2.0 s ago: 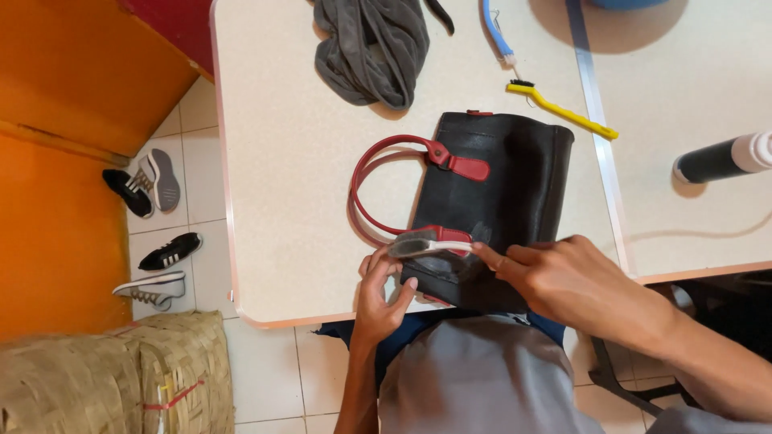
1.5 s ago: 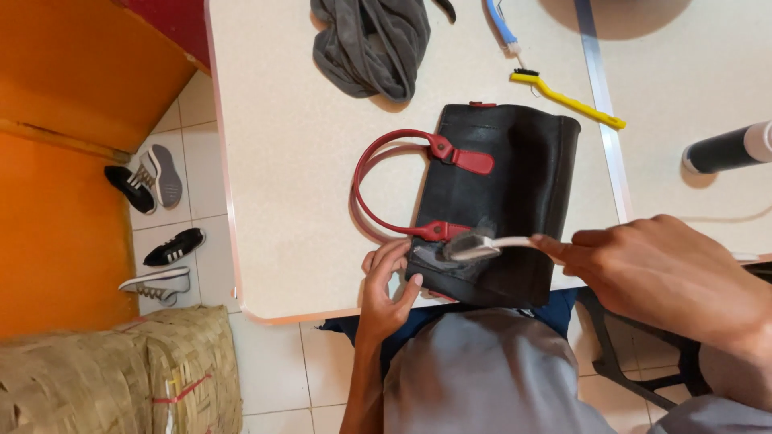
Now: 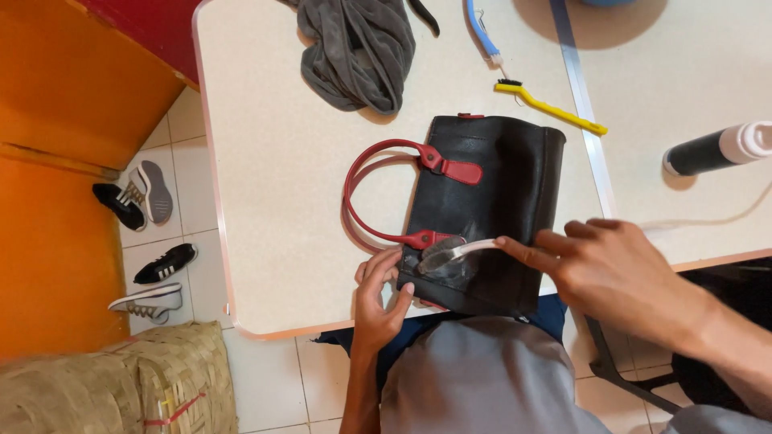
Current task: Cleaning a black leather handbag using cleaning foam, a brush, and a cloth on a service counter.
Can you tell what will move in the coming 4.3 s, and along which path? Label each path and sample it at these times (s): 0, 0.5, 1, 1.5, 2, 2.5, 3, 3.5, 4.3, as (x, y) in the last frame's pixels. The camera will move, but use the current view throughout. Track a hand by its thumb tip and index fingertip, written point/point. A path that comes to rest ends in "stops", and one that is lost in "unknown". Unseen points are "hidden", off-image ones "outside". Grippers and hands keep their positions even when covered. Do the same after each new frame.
white-handled cleaning brush: (464, 248) (480, 264) (476, 268) (445, 276) (460, 260) (460, 261) (501, 219) (485, 258) (469, 268)
right hand: (566, 270)/(505, 238) (582, 319)/(522, 273) (576, 302)/(513, 270) (547, 294)/(488, 267) (535, 288)/(501, 260) (539, 288)/(500, 258) (591, 191)/(534, 195) (583, 230)/(515, 225) (540, 309)/(505, 283)

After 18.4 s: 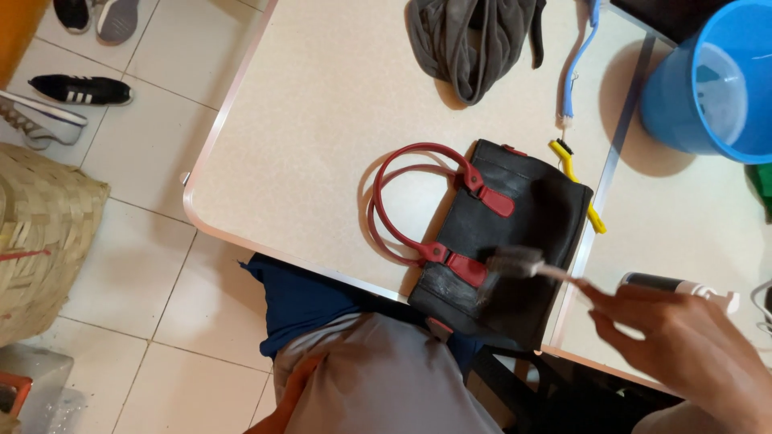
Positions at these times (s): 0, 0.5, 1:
white-handled cleaning brush: (543, 269) (742, 169) (722, 169)
right hand: (594, 335)/(577, 322) (699, 225)/(760, 198) (660, 224)/(667, 193)

